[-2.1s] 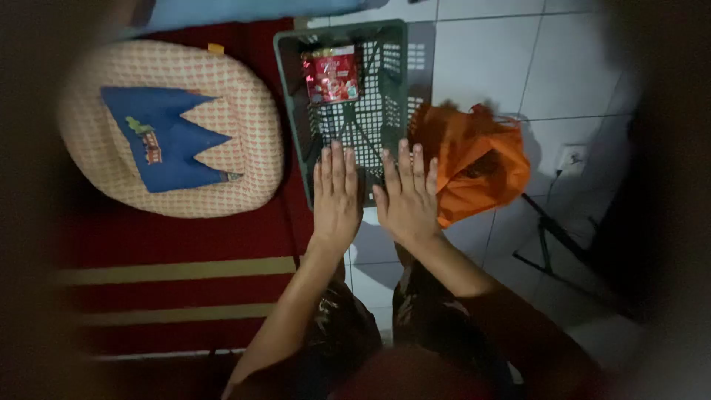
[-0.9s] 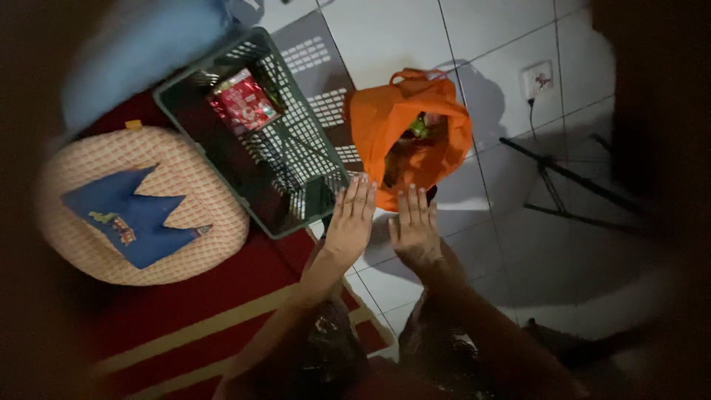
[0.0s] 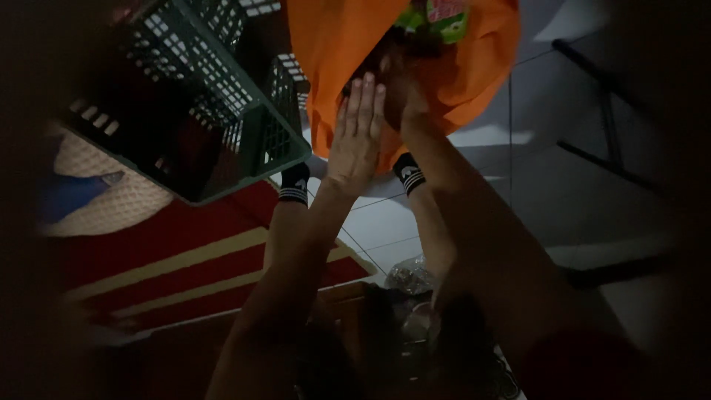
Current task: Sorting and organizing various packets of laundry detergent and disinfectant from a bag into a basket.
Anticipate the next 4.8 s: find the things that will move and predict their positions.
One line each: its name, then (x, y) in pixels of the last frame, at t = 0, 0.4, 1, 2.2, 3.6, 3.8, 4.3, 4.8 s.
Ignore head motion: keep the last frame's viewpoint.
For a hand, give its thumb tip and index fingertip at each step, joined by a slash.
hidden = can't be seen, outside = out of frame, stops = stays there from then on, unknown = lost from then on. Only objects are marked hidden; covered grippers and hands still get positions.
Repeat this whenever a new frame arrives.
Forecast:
left hand: (365, 126)/(377, 85) (372, 132)/(383, 92) (372, 196)/(371, 142) unknown
right hand: (374, 105)/(378, 72) (406, 112)/(412, 90) (442, 185)/(435, 160) unknown

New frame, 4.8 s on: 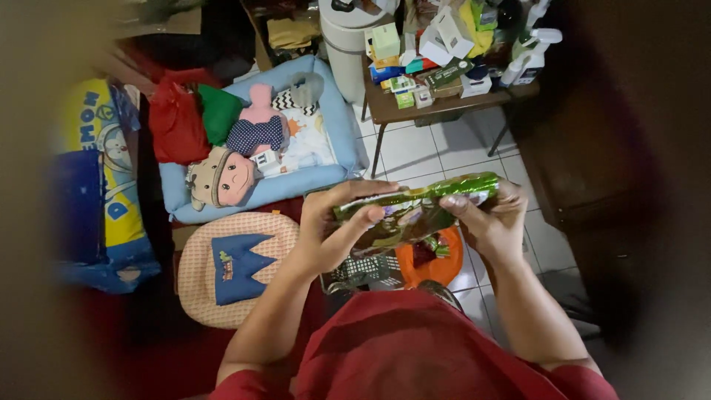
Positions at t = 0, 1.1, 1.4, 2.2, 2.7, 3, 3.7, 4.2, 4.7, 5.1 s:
shiny green Gentle Gen detergent sachet strip: (413, 211) (370, 186) (350, 187) (417, 204) (418, 195) (404, 215) (393, 210) (398, 213) (415, 227) (390, 195)
left hand: (380, 208)/(388, 189) (323, 175)/(323, 167) (281, 169)/(283, 156) (380, 235)/(398, 208) (380, 275)/(407, 211) (365, 225)/(371, 189) (337, 196)/(347, 175) (324, 191)/(350, 179) (390, 239)/(389, 188) (359, 209)/(353, 184)
right hand: (447, 199)/(452, 193) (407, 256)/(402, 250) (423, 252)/(425, 251) (470, 200)/(441, 187) (487, 168)/(455, 163) (467, 195)/(437, 186) (439, 177)/(459, 161) (434, 177)/(427, 169) (414, 192)/(403, 174) (481, 141)/(424, 167)

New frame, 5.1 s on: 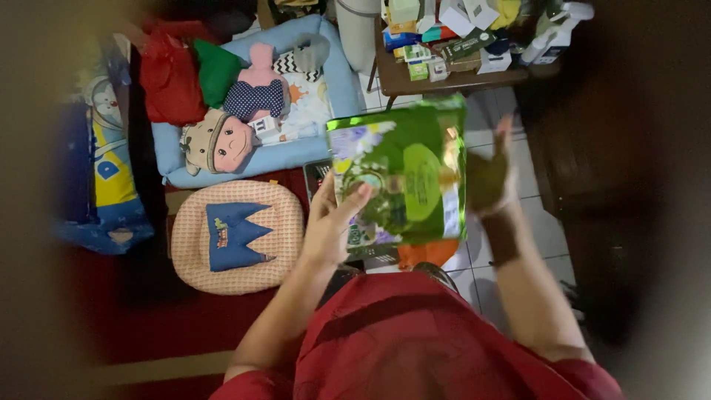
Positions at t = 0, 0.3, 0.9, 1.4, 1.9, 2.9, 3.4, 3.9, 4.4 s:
shiny green Gentle Gen detergent sachet strip: (400, 178) (388, 166) (418, 179) (401, 211) (377, 194) (349, 219) (358, 243) (361, 252) (362, 255)
left hand: (366, 191)/(362, 163) (357, 199)/(346, 178) (347, 218)/(359, 182) (371, 209)/(364, 182) (349, 200)/(342, 179) (323, 228)/(329, 225) (336, 251)/(323, 234) (347, 268)/(335, 255) (351, 269)/(336, 254)
right hand: (503, 126)/(438, 149) (496, 184)/(417, 171) (483, 158)/(462, 160) (451, 157)/(447, 168) (446, 160)/(436, 162) (400, 209)/(403, 220) (406, 239)/(406, 244) (392, 263)/(392, 257) (383, 263)/(385, 254)

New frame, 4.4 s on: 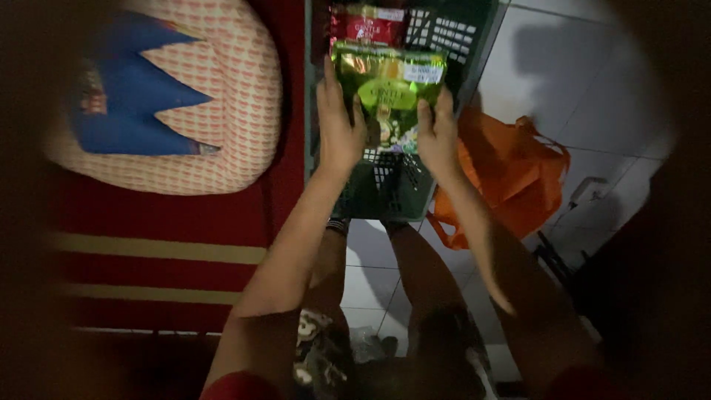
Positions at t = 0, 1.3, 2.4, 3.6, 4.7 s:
shiny green Gentle Gen detergent sachet strip: (388, 98) (380, 91) (373, 98) stops
left hand: (353, 100)/(325, 55) (356, 73)/(357, 83) (352, 100)/(354, 65) (387, 230)/(398, 201) (446, 258)/(473, 241)
right hand: (423, 101)/(434, 79) (401, 67)/(404, 79) (383, 98)/(402, 71) (407, 241)/(431, 211) (463, 261)/(485, 242)

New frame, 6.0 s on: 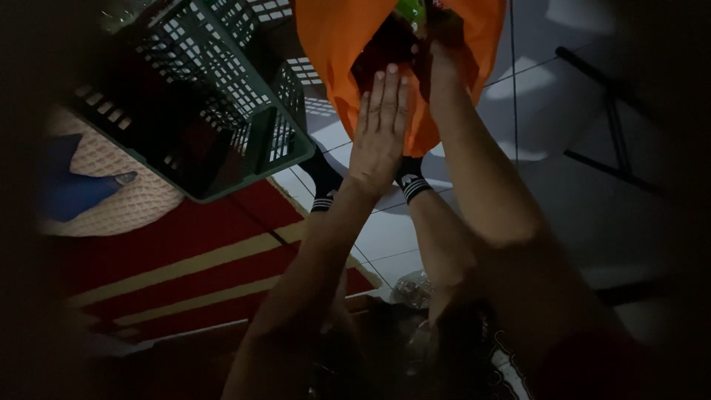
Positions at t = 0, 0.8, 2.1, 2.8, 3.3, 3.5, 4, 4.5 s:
green and white Super Sol disinfectant sachet strip: (412, 13) (419, 35) hidden hidden hidden hidden hidden hidden
left hand: (383, 129)/(402, 80) (391, 127)/(387, 78) unknown
right hand: (432, 30)/(427, 22) (443, 65)/(434, 59) unknown

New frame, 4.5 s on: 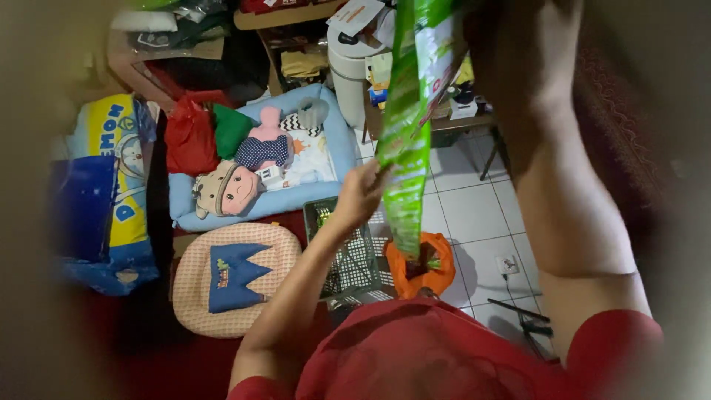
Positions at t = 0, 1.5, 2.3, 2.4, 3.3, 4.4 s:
green and white Super Sol disinfectant sachet strip: (411, 117) (329, 155) (375, 126) (381, 120) (381, 141) (383, 131)
left hand: (393, 171)/(393, 163) (284, 90)/(291, 62) (344, 125)/(335, 87) (351, 131)/(351, 103) (339, 102)/(354, 69) (334, 125)/(330, 89)
right hand: outside/(507, 4) (365, 188)/(354, 154) (386, 61)/(387, 74) (397, 49)/(397, 62) (392, 159)/(418, 117) (414, 139)/(413, 113)

